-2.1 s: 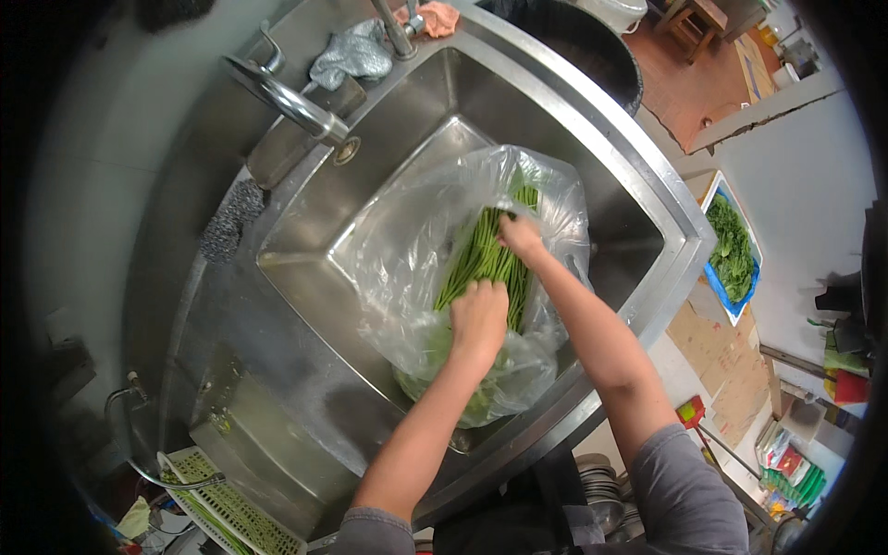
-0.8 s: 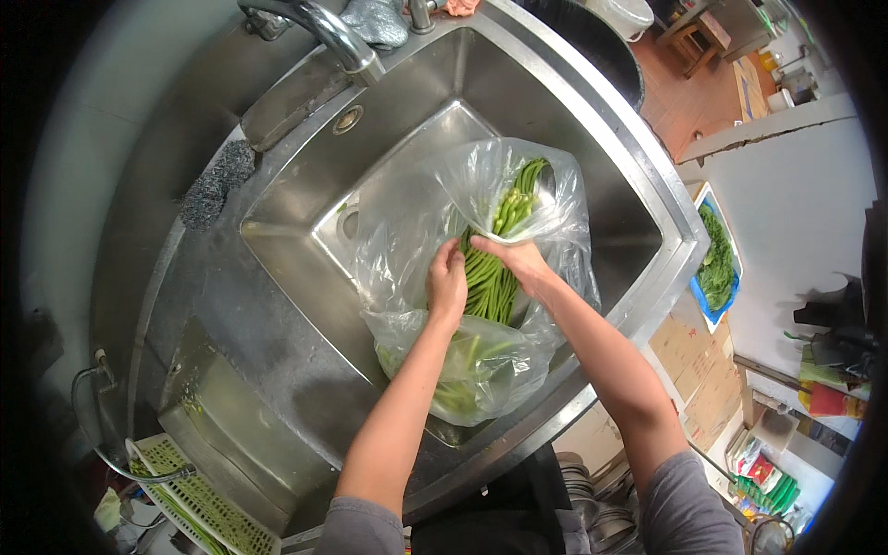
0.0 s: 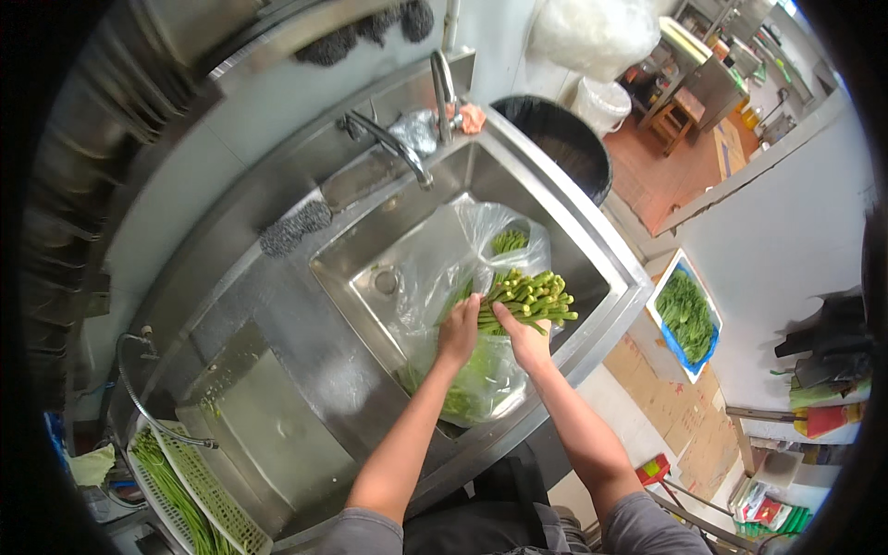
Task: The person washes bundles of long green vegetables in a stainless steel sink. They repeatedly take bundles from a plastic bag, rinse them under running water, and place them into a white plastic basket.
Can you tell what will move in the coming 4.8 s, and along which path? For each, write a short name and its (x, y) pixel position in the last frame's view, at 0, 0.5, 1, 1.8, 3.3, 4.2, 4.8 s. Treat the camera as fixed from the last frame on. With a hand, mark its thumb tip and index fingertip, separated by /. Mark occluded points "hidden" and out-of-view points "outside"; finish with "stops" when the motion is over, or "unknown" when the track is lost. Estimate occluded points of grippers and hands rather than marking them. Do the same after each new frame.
bundle of long green beans with yellow band: (499, 308) (520, 292) (543, 530) hidden (292, 478) (315, 455) (306, 452)
left hand: (471, 296)/(477, 292) (436, 301)/(454, 284) (319, 308)/(416, 281) outside (263, 496)/(262, 482) (275, 494)/(294, 483) (284, 469)/(298, 461)
right hand: (498, 303)/(499, 297) (560, 337)/(591, 259) unknown

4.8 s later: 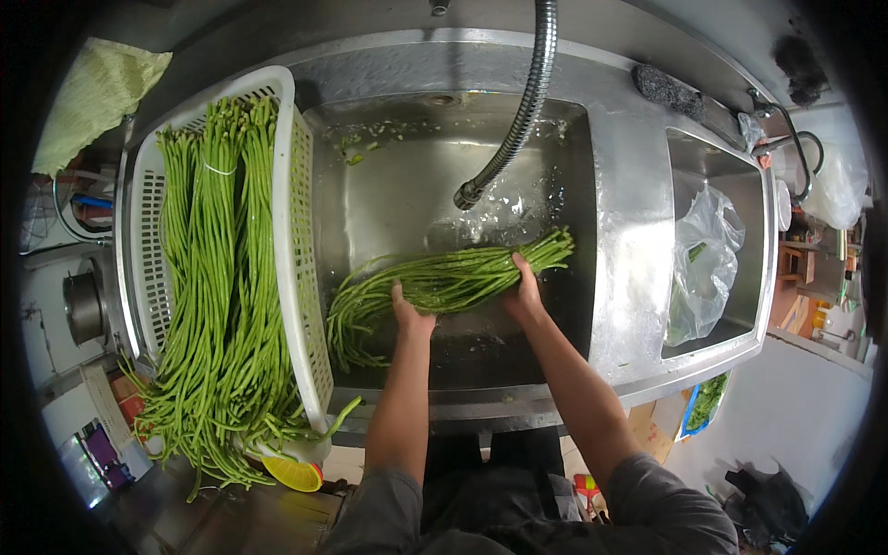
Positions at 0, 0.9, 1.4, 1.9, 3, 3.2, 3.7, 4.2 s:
bundle of long green beans with yellow band: (444, 280) (440, 262) (442, 270) (451, 259) (465, 278) (467, 288) (489, 301) (521, 338)
left hand: (391, 284)/(405, 282) (369, 280)/(377, 291) (479, 284)/(464, 236) (459, 287)/(444, 241) (479, 267)/(477, 272) (482, 269)/(472, 284) (437, 302)/(422, 299) (416, 301)/(458, 288)
right hand: (513, 254)/(499, 252) (516, 234)/(521, 232) (510, 237)/(513, 236) (503, 214)/(506, 216) (507, 217)/(489, 224) (511, 220)/(495, 227) (522, 268)/(521, 265) (564, 423)/(571, 384)

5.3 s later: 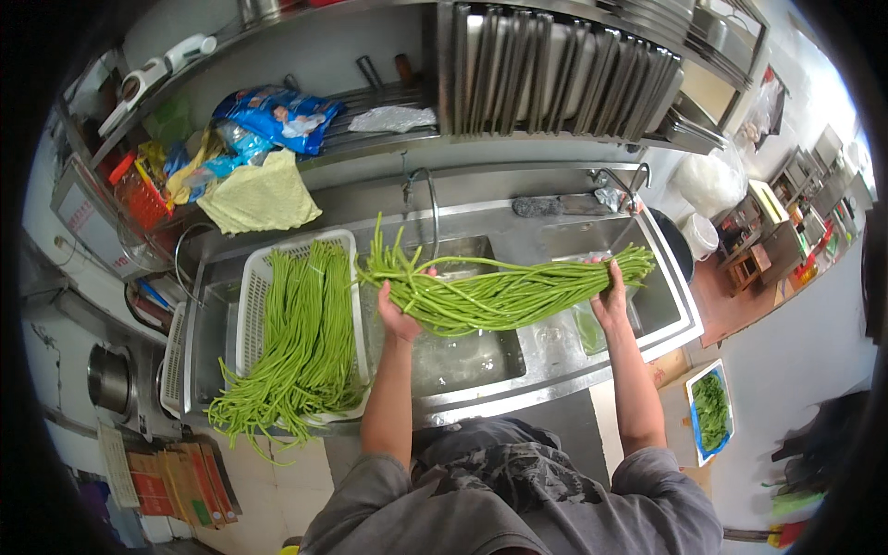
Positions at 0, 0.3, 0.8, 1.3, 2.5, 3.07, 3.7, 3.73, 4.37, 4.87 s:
bundle of long green beans with yellow band: (497, 296) (494, 289) (478, 289) (480, 277) (463, 287) (473, 297) (477, 344) (473, 343) (285, 309) (245, 370)
left hand: (386, 281)/(419, 267) (382, 265)/(404, 258) (369, 288)/(387, 279) (361, 266)/(378, 257) (350, 274)/(368, 268) (359, 289)/(376, 284) (357, 339)/(371, 332) (353, 338)/(367, 331) (176, 359)/(187, 343) (175, 421)/(178, 407)
right hand: (615, 262)/(604, 260) (600, 253)/(585, 258) (579, 249)/(567, 251) (582, 227)/(571, 233) (571, 238)/(561, 237) (570, 246)/(565, 244) (569, 277)/(559, 279) (569, 274)/(558, 276) (396, 181)/(383, 192) (282, 273)/(282, 287)

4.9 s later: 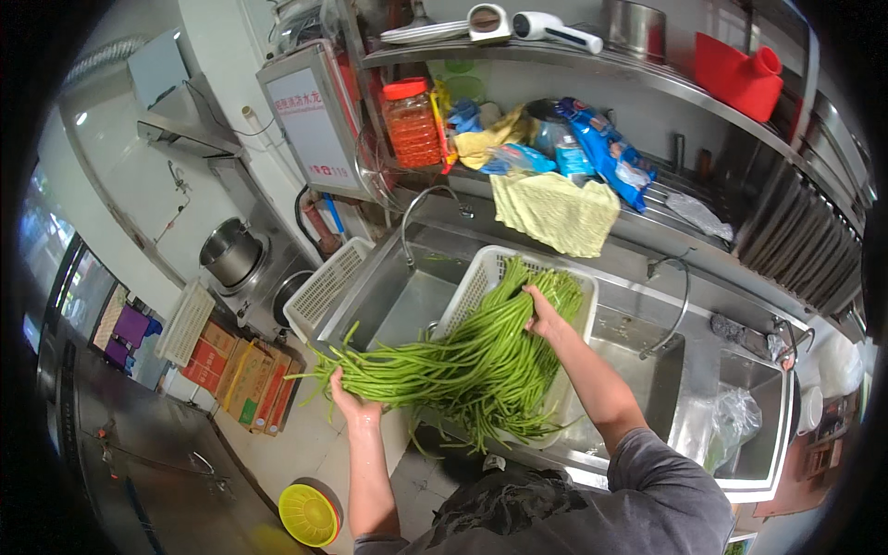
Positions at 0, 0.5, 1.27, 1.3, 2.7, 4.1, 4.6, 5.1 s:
bundle of long green beans with yellow band: (451, 358) (479, 345) (489, 337) stops
bundle of long green beans with white band: hidden hidden hidden hidden (750, 455) (706, 455) (711, 453) (718, 446)
clear plastic bag: (733, 425) (733, 425) (733, 425) (733, 425) (733, 425) (715, 442) (717, 445) (727, 439)
left hand: (339, 368)/(352, 357) (412, 376)/(421, 368) (386, 365)/(393, 356) (399, 357)/(405, 348) (680, 430)/(681, 428) (719, 439)/(717, 441) (742, 417)/(747, 406) (753, 416)/(764, 398)
right hand: (525, 287)/(518, 299) (515, 264)/(533, 277) (582, 331)/(575, 329) (587, 337)/(580, 335) (718, 506)/(715, 500) (720, 450)/(718, 452) (728, 436)/(733, 443) (732, 430)/(739, 433)

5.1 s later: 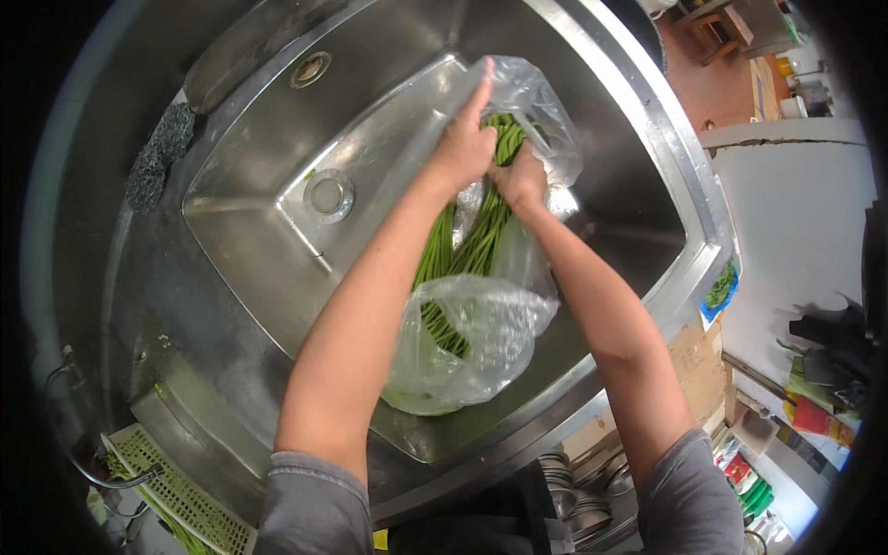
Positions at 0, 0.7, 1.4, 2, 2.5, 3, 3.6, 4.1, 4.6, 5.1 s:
bundle of long green beans with white band: (480, 239) (447, 243) hidden hidden hidden outside outside (270, 499) (255, 442) (279, 421)
clear plastic bag: (469, 250) (432, 248) (382, 305) stops
left hand: (495, 129)/(487, 64) (470, 116)/(439, 104) (442, 422)/(453, 372) unknown
right hand: (490, 166)/(519, 148) (465, 247)/(461, 195) unknown

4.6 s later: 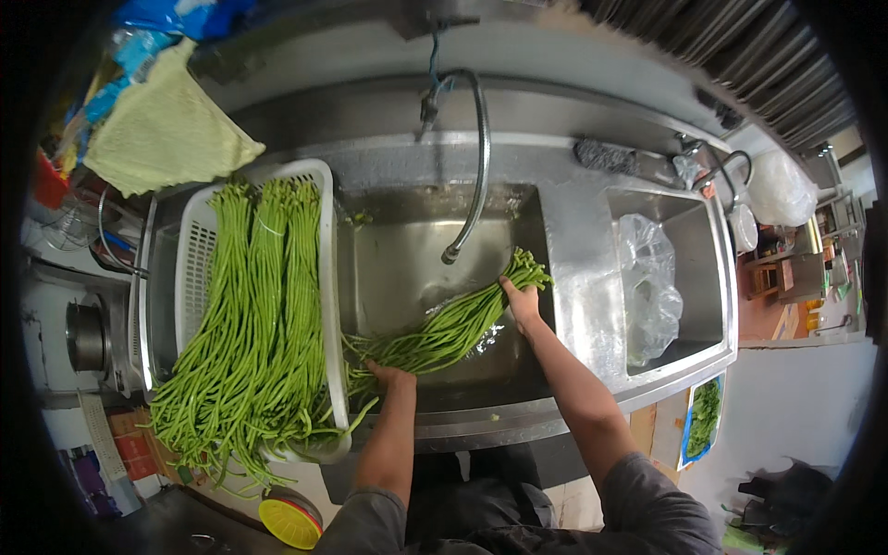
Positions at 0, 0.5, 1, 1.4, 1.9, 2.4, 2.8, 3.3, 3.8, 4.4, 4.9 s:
bundle of long green beans with white band: (451, 330) (442, 338) (446, 341) (447, 329) (441, 332) (436, 328) (451, 333) (498, 360) (554, 345) (591, 323) (576, 314)
left hand: (367, 359)/(379, 356) (370, 360)/(380, 369) (439, 343)/(464, 324) (373, 346)/(389, 328) (403, 331)/(415, 339) (376, 347)/(388, 342) (374, 353)/(384, 330) (390, 346)/(409, 323) (403, 318)/(442, 300) (357, 269)/(410, 260) (304, 256)/(369, 246)
right hand: (504, 279)/(513, 276) (508, 299)/(517, 307) (502, 302)/(505, 298) (512, 298)/(515, 302) (508, 304)/(523, 310) (512, 300)/(510, 307) (520, 311)/(521, 305) (607, 351)/(585, 336) (726, 315)/(706, 303) (785, 290)/(765, 264) (771, 247)/(745, 234)

